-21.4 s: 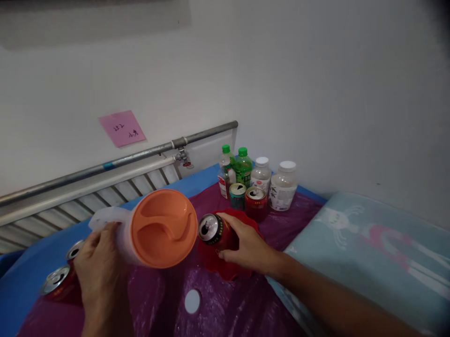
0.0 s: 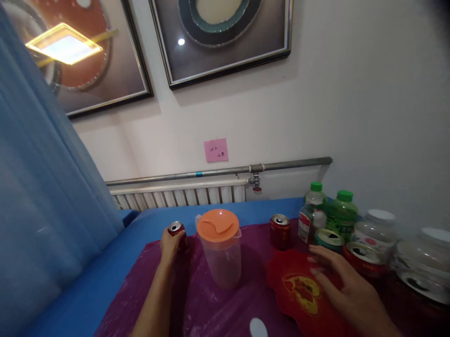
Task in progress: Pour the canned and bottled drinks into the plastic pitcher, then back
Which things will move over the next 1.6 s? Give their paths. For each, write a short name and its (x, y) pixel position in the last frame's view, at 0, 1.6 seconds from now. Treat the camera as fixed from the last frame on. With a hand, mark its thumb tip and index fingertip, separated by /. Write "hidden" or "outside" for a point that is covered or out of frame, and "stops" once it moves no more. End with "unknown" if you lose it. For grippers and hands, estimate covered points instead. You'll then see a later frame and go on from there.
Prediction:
red drink can: (177, 236) (312, 257)
right hand: (315, 266)/(308, 250) (310, 275)/(311, 239)

